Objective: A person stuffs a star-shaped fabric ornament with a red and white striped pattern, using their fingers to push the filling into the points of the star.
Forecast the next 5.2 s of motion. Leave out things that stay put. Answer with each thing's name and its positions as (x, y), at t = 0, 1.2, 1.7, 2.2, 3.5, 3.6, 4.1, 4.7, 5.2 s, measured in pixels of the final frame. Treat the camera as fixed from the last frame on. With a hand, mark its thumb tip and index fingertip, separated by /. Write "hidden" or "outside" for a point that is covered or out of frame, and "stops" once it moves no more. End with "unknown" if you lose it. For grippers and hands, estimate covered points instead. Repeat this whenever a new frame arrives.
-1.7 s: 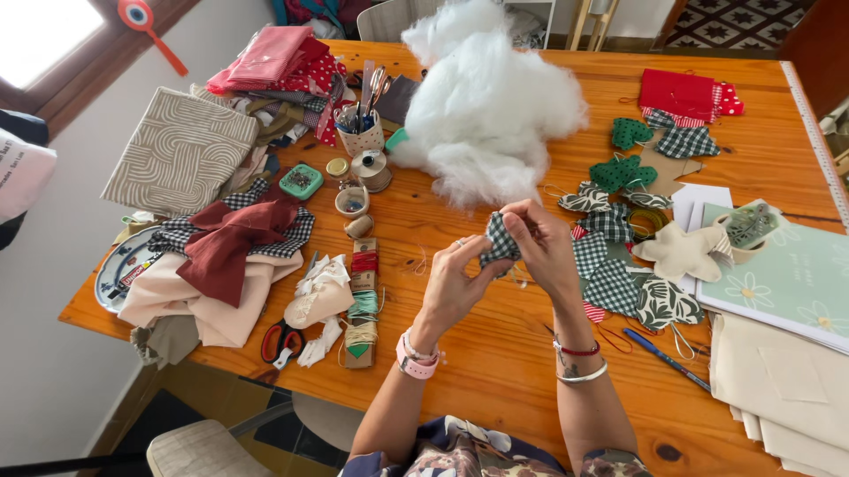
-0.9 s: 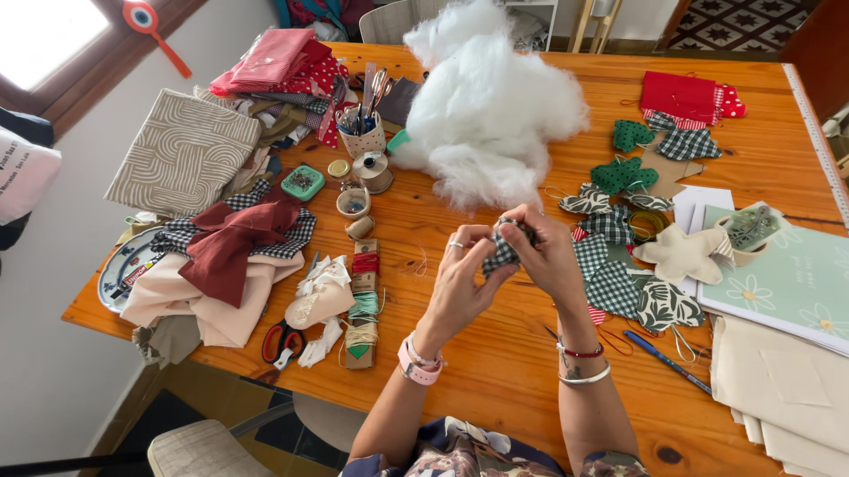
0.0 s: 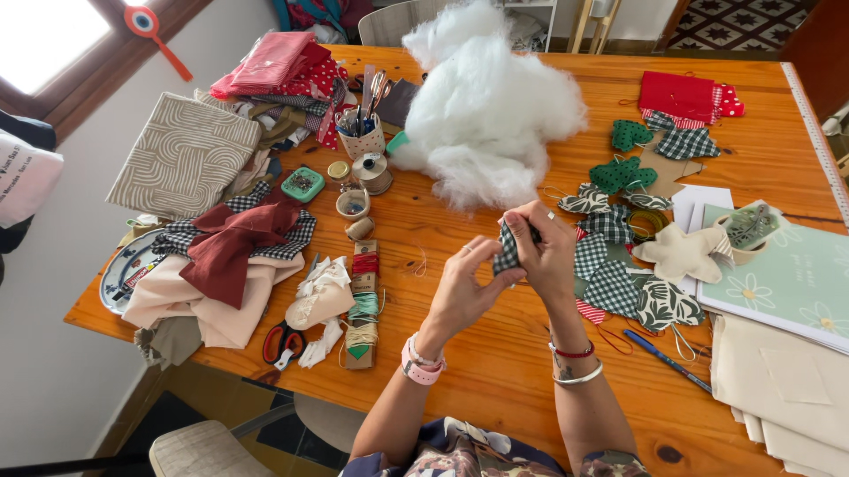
green gingham fabric heart: (511, 246) (500, 254) (485, 248) (477, 234) (490, 270) (489, 252) (501, 210) (518, 239) (516, 238)
small tuft of white stuffing: hidden hidden hidden hidden hidden hidden hidden (522, 195) (497, 185)
left hand: (523, 272)/(508, 258) (483, 241)/(480, 238) (502, 257)/(488, 269) (476, 235)/(482, 222) (488, 242)/(494, 253) (486, 222)/(494, 233) (506, 202)/(510, 208) (524, 218)/(525, 225) (508, 218)/(517, 216)
right hand: (510, 214)/(504, 223) (493, 223)/(495, 229) (496, 222)/(490, 230) (501, 225)/(494, 228) (486, 197)/(492, 167) (493, 208)/(495, 197) (504, 227)/(498, 227) (536, 188)/(535, 184) (516, 220)/(514, 191)

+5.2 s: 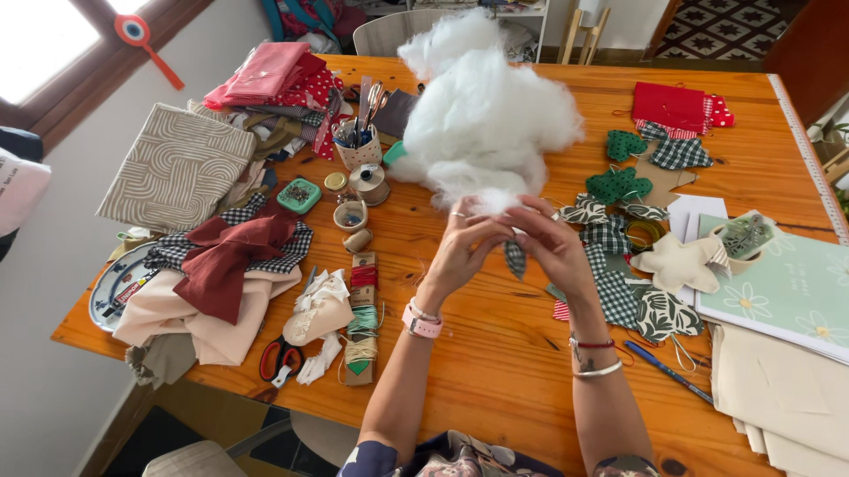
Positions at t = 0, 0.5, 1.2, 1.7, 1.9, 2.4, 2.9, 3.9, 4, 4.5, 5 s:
green gingham fabric heart: (515, 256) (499, 264) (516, 263) (520, 274) (497, 247) (501, 251) (499, 254) (497, 264) (498, 262) (504, 261) (495, 263)
small tuft of white stuffing: (495, 203) (500, 225) (500, 228) (497, 259) (481, 241) (491, 242) (490, 238) hidden hidden hidden hidden
left hand: (506, 235)/(516, 233) (486, 236)/(494, 233) (497, 244)/(483, 218) (523, 275)/(534, 263) (502, 251)/(494, 246) (509, 264)/(484, 236) (501, 263)/(489, 244) (506, 276)/(503, 274) (503, 280)/(504, 274) (518, 286)/(505, 267) (506, 273)/(489, 276)
right hand: (514, 238)/(512, 209) (498, 245)/(503, 233) (512, 231)/(516, 230) (498, 240)/(496, 240) (513, 237)/(502, 229) (527, 224)/(522, 237) (517, 225)/(514, 234) (504, 230)/(502, 240) (504, 229)/(502, 240) (506, 232)/(504, 241) (487, 237)/(492, 239)

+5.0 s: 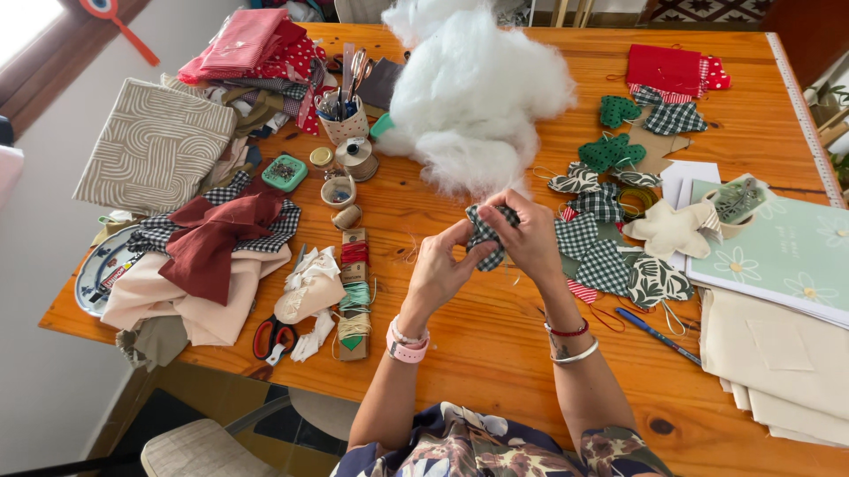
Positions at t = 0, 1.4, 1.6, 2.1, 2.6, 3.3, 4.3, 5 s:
green gingham fabric heart: (488, 235) hidden (548, 200) stops
green gingham fabric heart: (576, 236) (576, 236) (576, 236) (576, 236) (576, 236) (571, 231) (475, 243) (454, 227)
left hand: (498, 244)/(482, 248) (526, 346)/(520, 344) (517, 294)/(516, 290) (511, 268)/(509, 262) (487, 244)/(489, 242) (501, 279)/(501, 273) (459, 229)/(448, 210) (451, 220)/(451, 216)
right hand: (479, 208)/(484, 211) (505, 216)/(502, 187) (387, 338)/(377, 290) (407, 305)/(398, 257) (488, 261)/(503, 213) (577, 233)/(601, 215) (465, 239)/(467, 224) (457, 219)/(454, 215)

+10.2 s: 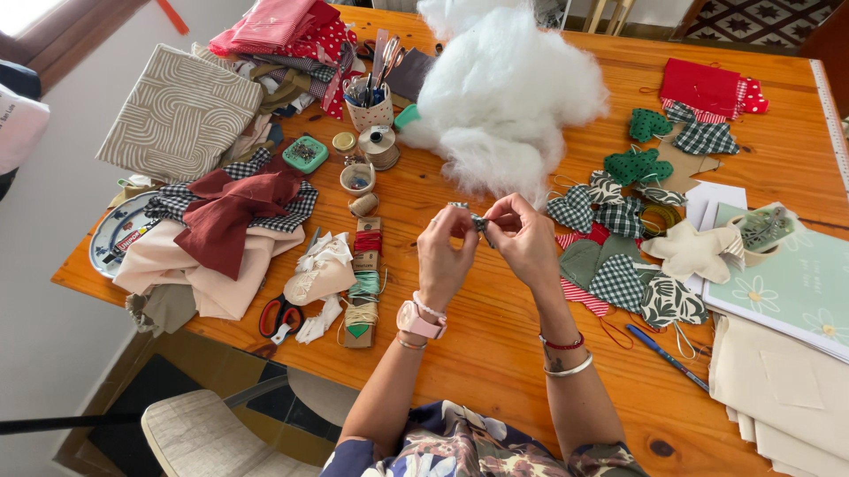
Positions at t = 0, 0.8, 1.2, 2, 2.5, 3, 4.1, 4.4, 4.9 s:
green gingham fabric heart: (478, 225) (523, 227) (531, 209) (514, 252) (510, 246) (499, 238) (513, 228) (519, 236) (529, 226)
large tuft of white stuffing: hidden hidden hidden (497, 180) (493, 187) (496, 181) (505, 200) stops
left hand: (471, 224)/(471, 223) (513, 223)/(507, 214) (527, 202)/(524, 194) (515, 240)/(513, 227) (495, 241)/(495, 241) (491, 222)/(495, 223) (504, 238)/(492, 203) (501, 226)/(497, 227) (506, 229)/(512, 227)
right hand: (489, 229)/(490, 221) (509, 196)/(504, 182) (508, 178)/(503, 170) (507, 214)/(499, 199) (506, 219)/(502, 220) (492, 240)/(487, 226) (514, 218)/(520, 209) (514, 209)/(523, 207) (510, 210)/(521, 203)

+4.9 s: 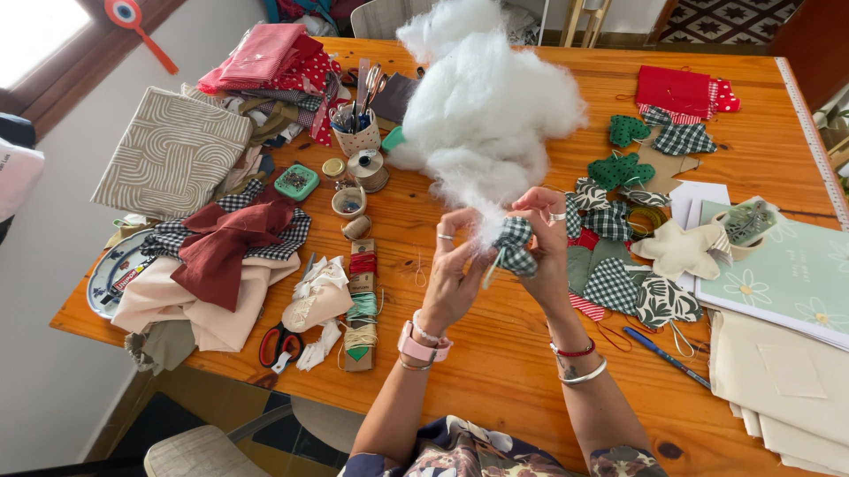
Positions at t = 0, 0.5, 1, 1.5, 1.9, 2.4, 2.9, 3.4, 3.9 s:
large tuft of white stuffing: (486, 223) (479, 222) (482, 229) (490, 227) (485, 245) (489, 246) (493, 248) (496, 249) hidden
left hand: (492, 250)/(498, 247) (502, 251)/(480, 234) (512, 256)/(482, 243) (502, 247)/(488, 248) (508, 258)/(489, 235) (526, 271)/(500, 244) (533, 279)/(506, 276) (525, 269)/(497, 285) (516, 257)/(490, 231)
right hand: (495, 231)/(505, 223) (495, 236)/(498, 227) (507, 224)/(503, 225) (503, 221)/(501, 224) (498, 227)/(494, 227) (513, 216)/(513, 226) (509, 222)/(507, 227) (514, 220)/(510, 228) (524, 213)/(516, 221)

